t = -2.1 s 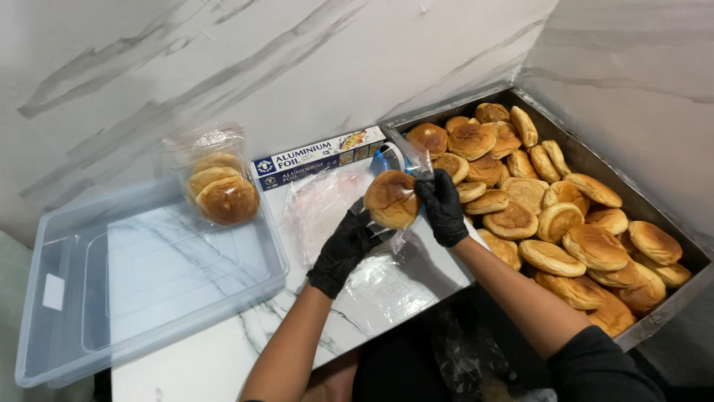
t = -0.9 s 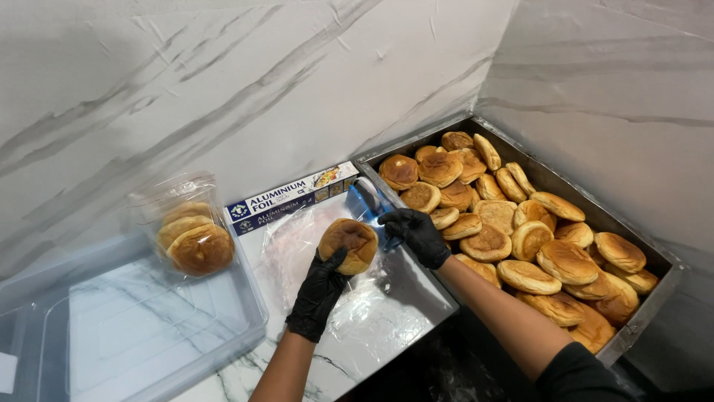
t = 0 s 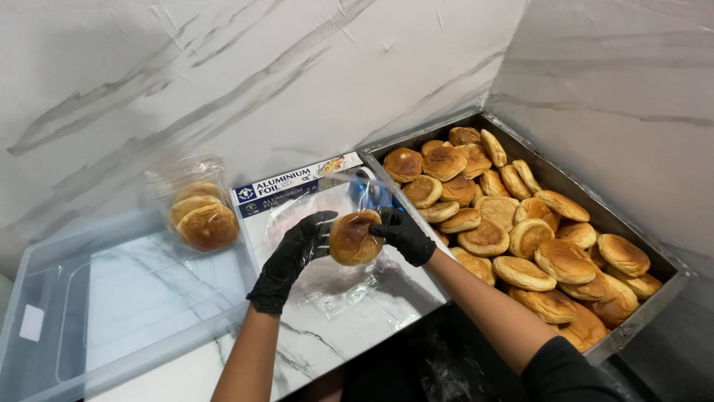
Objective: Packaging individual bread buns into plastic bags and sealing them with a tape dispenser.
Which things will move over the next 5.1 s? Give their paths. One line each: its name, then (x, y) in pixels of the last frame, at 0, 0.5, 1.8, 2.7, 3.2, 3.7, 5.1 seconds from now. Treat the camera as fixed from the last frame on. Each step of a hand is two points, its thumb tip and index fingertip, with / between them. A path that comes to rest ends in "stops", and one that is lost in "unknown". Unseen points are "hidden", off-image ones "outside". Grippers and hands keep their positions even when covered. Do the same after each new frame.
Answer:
bread bun in clear plastic bag: (356, 237) (218, 236) (211, 232) stops
clear plastic bag: hidden hidden hidden (340, 250) (340, 249) (345, 248) (362, 276)
left hand: (319, 226)/(331, 211) (214, 247)/(203, 228) (239, 257)/(236, 234) (354, 245)/(348, 217) (368, 258)/(346, 215) (336, 236)/(310, 213) (323, 237)/(323, 238)
right hand: (361, 226)/(363, 214) (360, 233)/(353, 229) (351, 254)/(350, 253) (367, 224)/(359, 228) (362, 239)/(359, 235) (379, 224)/(372, 219) (376, 224)/(376, 223)

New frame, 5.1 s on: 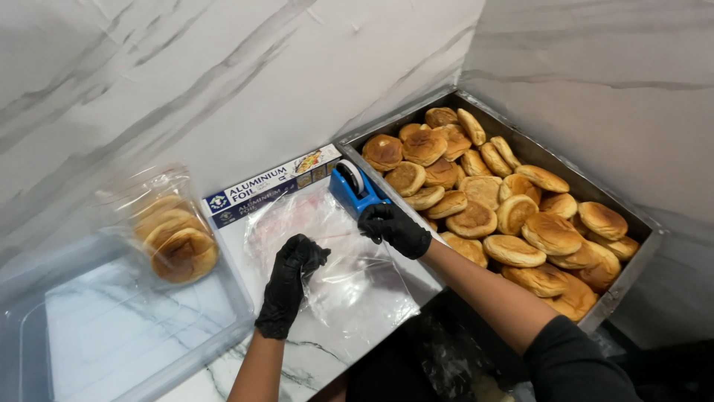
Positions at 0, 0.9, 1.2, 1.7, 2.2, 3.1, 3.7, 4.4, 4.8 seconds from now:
golden-brown bread bun: (424, 146) (422, 139) (431, 135) (355, 208) (351, 232) (349, 250) (352, 269) (349, 232) (337, 234)
clear plastic bag: (355, 279) (367, 285) (360, 287) (360, 303) (364, 284) (356, 278) (352, 279) (349, 235) (339, 233)
left hand: (309, 244)/(309, 245) (338, 253)/(338, 250) (326, 248)/(331, 244) (337, 262)/(344, 261) (324, 245)/(328, 242) (314, 242)/(313, 230) (309, 238)/(310, 230) (340, 248)/(331, 230) (332, 247)/(323, 227)
right hand: (363, 223)/(362, 222) (418, 146)/(443, 139) (424, 145)/(447, 127) (358, 211)/(362, 169) (355, 230)/(347, 191) (352, 253)/(341, 203) (349, 247)/(341, 231) (370, 211)/(375, 199) (373, 205)/(370, 204)

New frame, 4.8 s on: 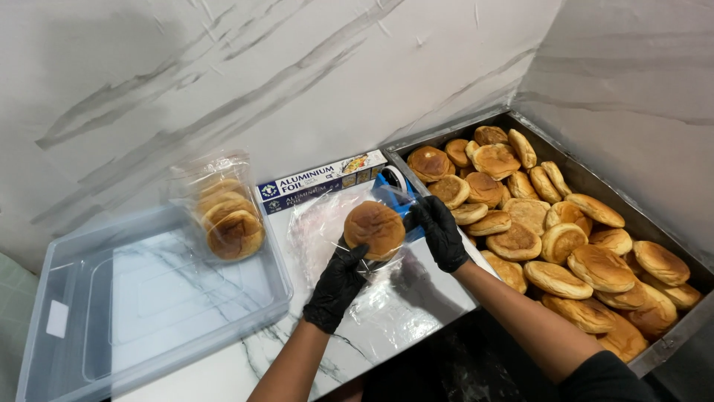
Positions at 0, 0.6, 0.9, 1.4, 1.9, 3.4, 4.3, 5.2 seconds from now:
golden-brown bread bun: (374, 230) (369, 235) (369, 233) (354, 237) (344, 233) (384, 242) (239, 250) (244, 248)
clear plastic bag: (376, 229) (373, 233) (372, 230) (361, 228) (350, 219) (385, 227) (233, 237) (241, 239)
left hand: (369, 240)/(362, 221) (369, 239)/(364, 223) (367, 235)/(359, 215) (355, 231)/(347, 216) (342, 224)/(335, 209) (378, 245)/(362, 218) (224, 241)/(189, 225) (350, 235)/(346, 215)
right hand: (413, 207)/(409, 206) (403, 215)/(398, 216) (407, 213)/(402, 212) (401, 220)/(401, 215) (414, 219)/(398, 209) (413, 206)/(406, 209) (385, 227)/(382, 234) (390, 228)/(389, 226)

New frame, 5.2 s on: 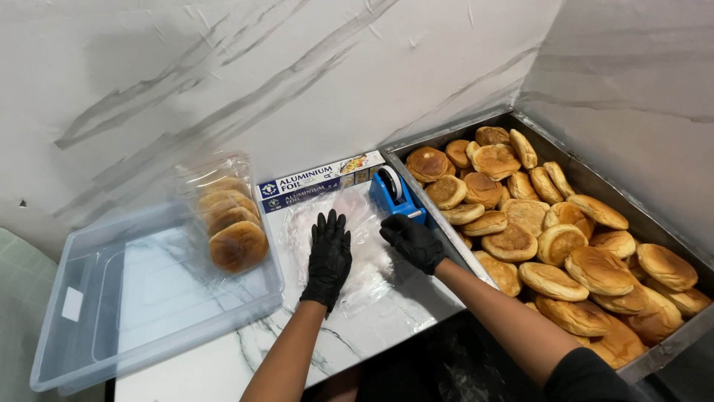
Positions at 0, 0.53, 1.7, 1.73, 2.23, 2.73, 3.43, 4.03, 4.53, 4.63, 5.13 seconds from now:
golden-brown bread bun: (495, 161) (495, 161) (495, 161) (495, 161) (495, 161) (495, 161) (495, 185) (494, 183) (390, 214) (389, 216) (388, 232)
clear plastic bag: (348, 248) (379, 239) (380, 273) (380, 273) (382, 270) (385, 279) (381, 278) (390, 291) (387, 281) (387, 280) (389, 275)
left hand: (347, 235)/(344, 216) (390, 252)/(375, 210) (354, 234)/(358, 225) (354, 234)/(359, 228) (343, 229)/(344, 225) (364, 236)/(365, 237) (365, 238)/(370, 240) (362, 242)/(366, 237) (364, 236)/(370, 236) (364, 235)/(370, 235) (361, 231)/(363, 229)
right hand: (384, 229)/(384, 226) (400, 210)/(397, 212) (406, 217)/(406, 213) (405, 217)/(406, 214) (409, 213)/(407, 211) (514, 156)/(519, 155) (510, 161)/(515, 171) (488, 189)/(510, 169) (396, 216)/(404, 176) (398, 217)/(401, 181) (392, 245)/(386, 202)

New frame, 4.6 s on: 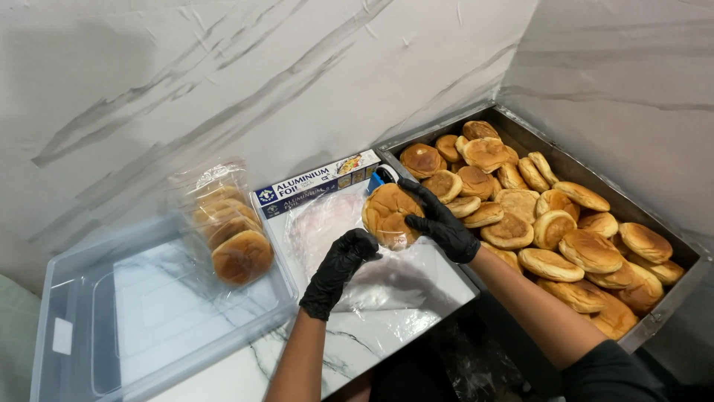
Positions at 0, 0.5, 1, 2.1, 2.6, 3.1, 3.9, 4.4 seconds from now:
golden-brown bread bun: (393, 216) (396, 229) (396, 266) (385, 223) (376, 229) (376, 230) (377, 233) (365, 229)
clear plastic bag: (393, 279) (394, 273) (395, 278) (383, 232) (380, 230) (381, 229) (384, 232) (373, 223)
left hand: (370, 236)/(375, 236) (363, 232)/(364, 230) (360, 236)/(356, 222) (377, 236)/(373, 218) (367, 238)/(360, 214) (365, 239)/(357, 214) (374, 232)/(370, 220) (360, 222)/(353, 216)
right hand: (403, 216)/(402, 179) (400, 244)/(389, 202) (394, 240)/(383, 226) (424, 195)/(418, 199) (419, 199)/(410, 197) (405, 217)/(403, 209) (406, 220)/(402, 216) (416, 213)/(401, 204)

